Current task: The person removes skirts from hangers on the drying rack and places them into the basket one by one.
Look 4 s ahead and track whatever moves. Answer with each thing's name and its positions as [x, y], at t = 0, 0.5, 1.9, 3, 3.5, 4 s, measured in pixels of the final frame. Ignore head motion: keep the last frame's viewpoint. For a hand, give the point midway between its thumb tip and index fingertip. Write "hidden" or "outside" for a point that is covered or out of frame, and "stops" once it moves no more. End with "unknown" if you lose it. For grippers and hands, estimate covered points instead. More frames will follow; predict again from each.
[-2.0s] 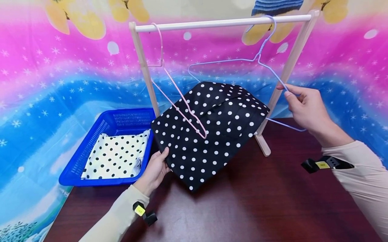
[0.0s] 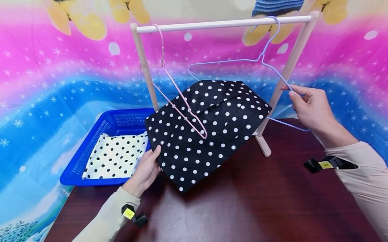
black skirt with white polka dots: [206, 130] [205, 129] [188, 159] [181, 156] [176, 153] [168, 151]
light blue wire hanger: [255, 77] [255, 78] [275, 80] [269, 79] [266, 80] [259, 81]
left hand: [164, 146] [162, 147] [160, 143] [157, 134] [152, 128] [142, 125]
right hand: [287, 89] [288, 89] [297, 89] [292, 89] [291, 90] [285, 90]

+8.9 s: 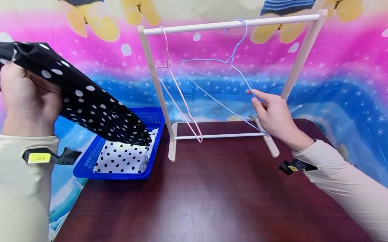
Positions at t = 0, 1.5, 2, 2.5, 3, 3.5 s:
black skirt with white polka dots: hidden hidden [106, 109] [107, 129] [108, 149] [110, 150]

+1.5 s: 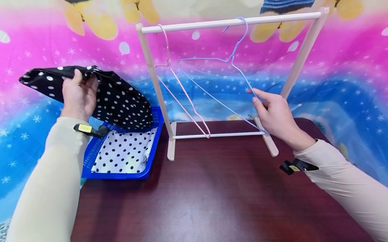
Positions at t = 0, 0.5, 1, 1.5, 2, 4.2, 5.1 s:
black skirt with white polka dots: hidden [104, 109] [105, 129] [106, 149] [108, 150] [124, 132] [126, 135]
light blue wire hanger: [226, 83] [226, 83] [227, 83] [226, 84] [225, 84] [218, 85] [218, 86]

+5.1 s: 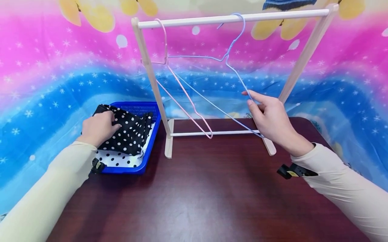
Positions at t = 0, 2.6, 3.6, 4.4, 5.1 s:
light blue wire hanger: [218, 83] [212, 84] [207, 84] [195, 87] [184, 88]
left hand: [118, 124] [137, 133] unknown
right hand: [246, 95] [238, 98] [233, 98] [225, 98] [213, 99]

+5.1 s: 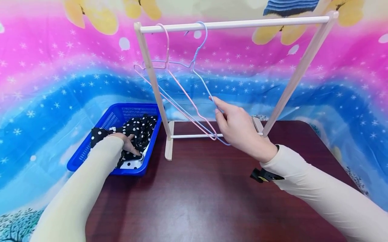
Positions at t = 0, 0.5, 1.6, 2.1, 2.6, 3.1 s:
black skirt with white polka dots: [130, 134] [132, 134] [133, 133] [131, 134] [129, 141] [125, 140]
left hand: [138, 145] [139, 146] [140, 147] [138, 144] [134, 133] [132, 120]
right hand: [214, 102] [206, 103] [195, 106] [192, 106] stops

